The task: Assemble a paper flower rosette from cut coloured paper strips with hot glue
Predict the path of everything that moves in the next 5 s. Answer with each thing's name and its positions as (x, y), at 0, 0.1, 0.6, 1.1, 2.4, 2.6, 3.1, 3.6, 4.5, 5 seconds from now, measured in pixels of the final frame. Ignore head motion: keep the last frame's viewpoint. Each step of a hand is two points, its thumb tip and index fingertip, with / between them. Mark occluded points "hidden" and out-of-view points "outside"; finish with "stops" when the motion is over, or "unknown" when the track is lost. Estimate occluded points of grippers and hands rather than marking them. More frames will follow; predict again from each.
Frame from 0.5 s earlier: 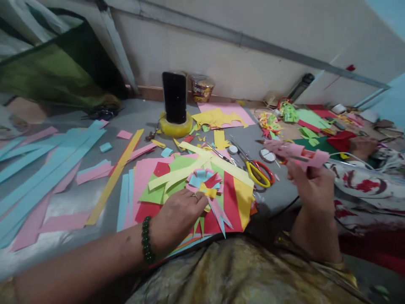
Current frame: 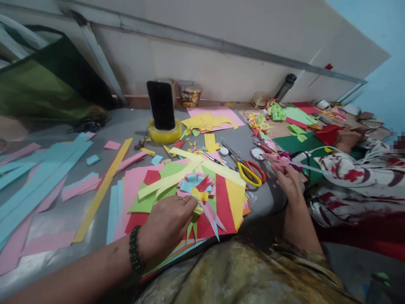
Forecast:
small pale yellow paper loop: hidden hidden (198, 210) (192, 194) (197, 184) stops
left hand: (189, 207)/(188, 218) (189, 207)/(188, 217) (188, 208)/(189, 217) (204, 198)/(192, 202) (177, 211)/(195, 191) (178, 211)/(195, 190) (177, 211)/(195, 191) (178, 209)/(192, 189) stops

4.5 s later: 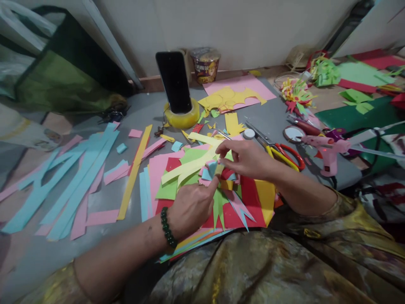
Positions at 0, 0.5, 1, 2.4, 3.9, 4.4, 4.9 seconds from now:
short golden yellow paper strip: (167, 138) (167, 138) (167, 138) (167, 138) (166, 139) (177, 128) (212, 148)
left hand: (202, 194)/(213, 177) (202, 195)/(211, 175) (202, 194)/(209, 168) (201, 194)/(209, 168) (156, 143)/(166, 133) (172, 116)/(169, 129) (214, 142)/(207, 140)
right hand: (223, 160)/(215, 157) (231, 180)/(219, 176) (231, 179)/(218, 176) (233, 179)/(217, 175) (227, 166)/(215, 168) (228, 155)/(218, 156) (218, 159)/(215, 152)

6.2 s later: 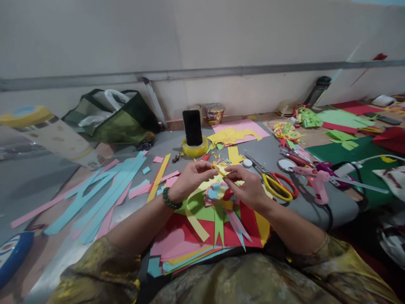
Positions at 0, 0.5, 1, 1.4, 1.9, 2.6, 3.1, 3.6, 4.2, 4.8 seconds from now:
short golden yellow paper strip: (220, 170) (221, 174) (222, 171) (226, 181) (225, 175) stops
left hand: (222, 172)/(218, 174) (230, 179)/(223, 177) (232, 183)/(225, 185) (233, 184)/(225, 190) (231, 181)/(222, 188) (232, 184)/(224, 190) (226, 185)/(223, 190) (225, 183)/(222, 189) (226, 182)/(223, 189) (230, 182)/(223, 188)
right hand: (225, 179)/(222, 174) (222, 177)/(222, 183) (222, 174)/(222, 177) (224, 171)/(227, 176) (225, 173)/(224, 172) (228, 175)/(225, 173) (226, 174)/(224, 174) (226, 173)/(225, 175) (226, 171)/(223, 175) (225, 174)/(222, 169)

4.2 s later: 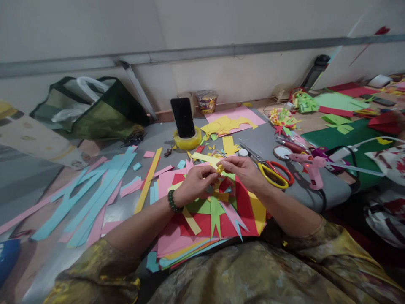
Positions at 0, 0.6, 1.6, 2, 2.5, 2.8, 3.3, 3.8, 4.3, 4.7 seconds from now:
short golden yellow paper strip: (220, 169) (219, 169) (221, 170) (221, 170) (222, 170) (221, 168) (214, 163) (211, 161) (211, 168) (212, 163)
left hand: (221, 175)/(217, 181) (225, 174)/(218, 181) (224, 176)/(219, 182) (227, 177)/(219, 184) (230, 178)/(221, 184) (227, 174)/(221, 182) (222, 168)/(215, 175) (221, 166)/(212, 174) (223, 171)/(213, 175) (219, 166)/(215, 167)
right hand: (219, 163)/(217, 167) (219, 167)/(216, 161) (220, 166)/(219, 165) (222, 161)/(219, 165) (220, 164)/(224, 170) (235, 152)/(223, 154) (216, 169)/(219, 177) (212, 175)/(217, 178) (215, 174)/(215, 186) (216, 173)/(220, 183)

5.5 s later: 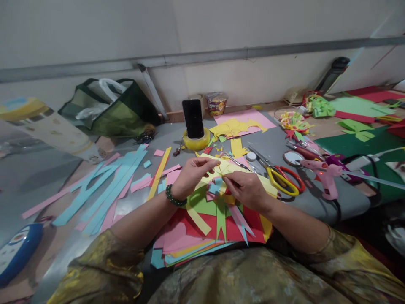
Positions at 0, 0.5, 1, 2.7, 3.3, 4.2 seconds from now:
pink hot glue gun: (326, 174) (326, 174) (326, 174) (328, 171) (297, 176) (240, 185)
short golden yellow paper strip: (219, 169) (220, 169) (219, 167) hidden (214, 214) (214, 212)
left hand: (224, 160)/(221, 167) (226, 164)/(220, 168) (211, 145)/(222, 160) (212, 215)/(208, 220) (212, 211)/(209, 216) (211, 209)/(211, 214)
right hand: (224, 178)/(225, 188) (223, 179)/(223, 190) (223, 178)/(226, 190) (309, 171)/(317, 182) unknown

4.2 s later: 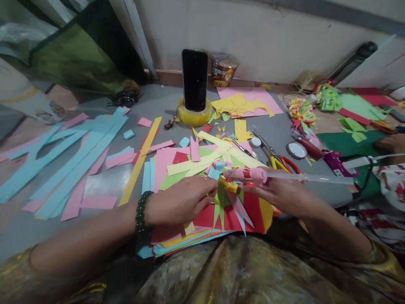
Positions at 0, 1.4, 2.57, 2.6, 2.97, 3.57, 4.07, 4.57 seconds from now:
pink hot glue gun: (251, 176) (336, 163) (333, 168) stops
short golden yellow paper strip: (214, 201) (214, 201) (205, 166) (207, 165) (216, 168) stops
left hand: (210, 197)/(210, 202) (211, 195)/(207, 200) (216, 173)/(210, 175) (216, 172)/(211, 174) (216, 170)/(214, 173) (213, 174)/(217, 163) (210, 176)/(218, 158) (209, 176)/(216, 159)
right hand: (244, 185)/(247, 194) (307, 165)/(294, 159) (326, 196)/(313, 183) (318, 196)/(306, 186) (239, 181)/(224, 177) (232, 182)/(221, 180) stops

